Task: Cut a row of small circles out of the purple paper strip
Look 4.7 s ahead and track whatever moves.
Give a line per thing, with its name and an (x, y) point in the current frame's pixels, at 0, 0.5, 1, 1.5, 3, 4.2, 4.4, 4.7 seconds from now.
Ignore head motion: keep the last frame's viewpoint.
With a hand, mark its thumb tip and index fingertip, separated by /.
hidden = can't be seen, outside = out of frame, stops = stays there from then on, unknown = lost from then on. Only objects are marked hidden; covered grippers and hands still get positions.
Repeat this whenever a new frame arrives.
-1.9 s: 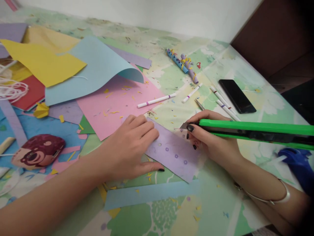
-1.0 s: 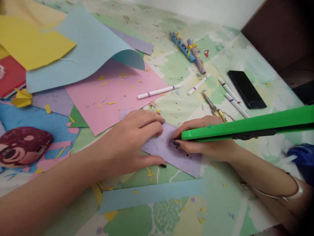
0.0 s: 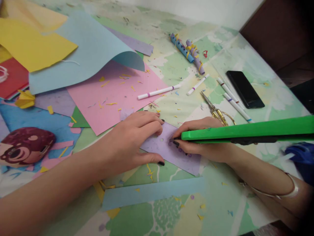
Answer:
green utility knife: (248, 132) (251, 134) (259, 133) (256, 133) (253, 138) (254, 142) (254, 146) (252, 150)
left hand: (163, 159)/(160, 137) (163, 157)/(160, 137) (171, 159)/(163, 132) (170, 160)/(162, 132) (168, 158)/(161, 132) (174, 159)/(158, 139) stops
right hand: (176, 142)/(173, 142) (176, 141)/(173, 141) (178, 142)/(174, 142) (178, 142)/(175, 142) (179, 141)/(175, 141) (179, 143)/(176, 144) (180, 142)/(176, 143) (178, 143)/(177, 147)

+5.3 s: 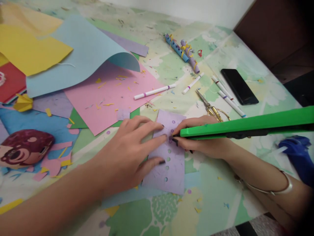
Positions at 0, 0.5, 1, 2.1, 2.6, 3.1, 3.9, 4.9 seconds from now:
left hand: (161, 153)/(167, 139) (162, 166)/(168, 141) (162, 167)/(168, 140) (139, 175)/(166, 142) (148, 175)/(167, 141) (147, 173)/(169, 142) (147, 175)/(169, 143) (153, 177)/(169, 143)

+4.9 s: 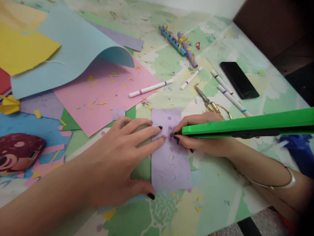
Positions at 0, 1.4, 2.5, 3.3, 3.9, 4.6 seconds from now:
purple paper strip with circles: (170, 149) (172, 150) (177, 152) (176, 150) (175, 148) (171, 146)
green utility knife: (247, 127) (253, 127) (259, 133) (256, 144) (264, 144) (258, 137)
left hand: (152, 178)/(167, 142) (161, 187)/(165, 145) (183, 188)/(168, 148) unknown

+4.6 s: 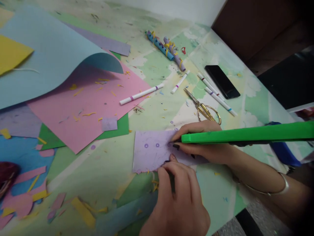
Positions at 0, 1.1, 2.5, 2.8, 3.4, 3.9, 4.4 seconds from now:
green utility knife: (247, 136) (246, 138) (246, 141) (245, 151) (242, 149) (251, 149) (245, 154)
left hand: (197, 182)/(183, 165) (187, 185)/(187, 165) (193, 181)/(189, 162) (193, 182)/(190, 163) (193, 181)/(190, 162) (195, 182)/(191, 160) (193, 183)/(189, 161)
right hand: (176, 144)/(173, 145) (176, 143)/(174, 144) (175, 142)/(176, 145) (176, 142)/(181, 148) (175, 143)/(182, 150) (176, 141)/(179, 146) (177, 142)/(179, 147)

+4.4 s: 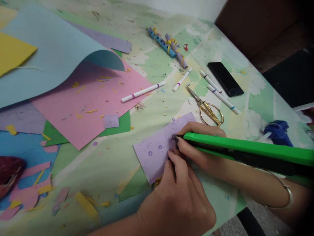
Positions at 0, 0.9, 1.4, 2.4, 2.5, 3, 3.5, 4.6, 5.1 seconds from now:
purple paper strip with circles: (168, 144) (167, 145) (169, 139) (185, 117) (187, 118) (187, 123) (180, 125) (179, 124) (194, 149)
green utility knife: (248, 152) (244, 158) (272, 138) (283, 171) (288, 172) (287, 167) (254, 183) (245, 179) (265, 174)
left hand: (194, 181)/(191, 159) (195, 182)/(192, 160) (182, 161)/(182, 152) (185, 120)/(181, 116) (187, 121)/(185, 118) (190, 125)/(190, 122) (182, 130)/(182, 120) (181, 129)/(183, 125) (167, 116)/(172, 92)
right hand: (179, 140)/(180, 145) (176, 142)/(180, 145) (190, 125)/(188, 123) (196, 132)/(196, 137) (199, 132)/(200, 138) (197, 132)/(199, 137) (193, 138)/(192, 143) (190, 137)/(192, 145) (209, 123)/(212, 125)

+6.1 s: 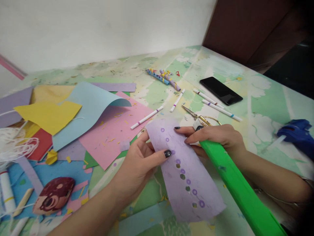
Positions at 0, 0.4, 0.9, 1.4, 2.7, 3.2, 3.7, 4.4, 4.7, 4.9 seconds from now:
purple paper strip with circles: (182, 168) (176, 154) (184, 167) (183, 171) (183, 170) (183, 166) (183, 165) (183, 166) (181, 162) (179, 159)
green utility knife: (233, 180) (235, 167) (245, 130) (231, 140) (233, 153) (235, 143) (233, 146) (236, 152) (238, 151) (238, 149)
left hand: (173, 148)/(170, 130) (170, 147)/(151, 123) (176, 153)/(163, 135) (166, 151)/(164, 139) (165, 147)/(162, 140) (159, 147)/(167, 139) (159, 147)/(168, 141) (158, 147)/(168, 142) (158, 149)/(165, 141) (159, 152)/(163, 140)
right hand: (189, 148)/(189, 149) (195, 148)/(192, 136) (199, 129)/(183, 135) (183, 155)/(185, 156) (185, 158)/(182, 159) (186, 157)/(180, 156) (186, 156)/(180, 157) stops

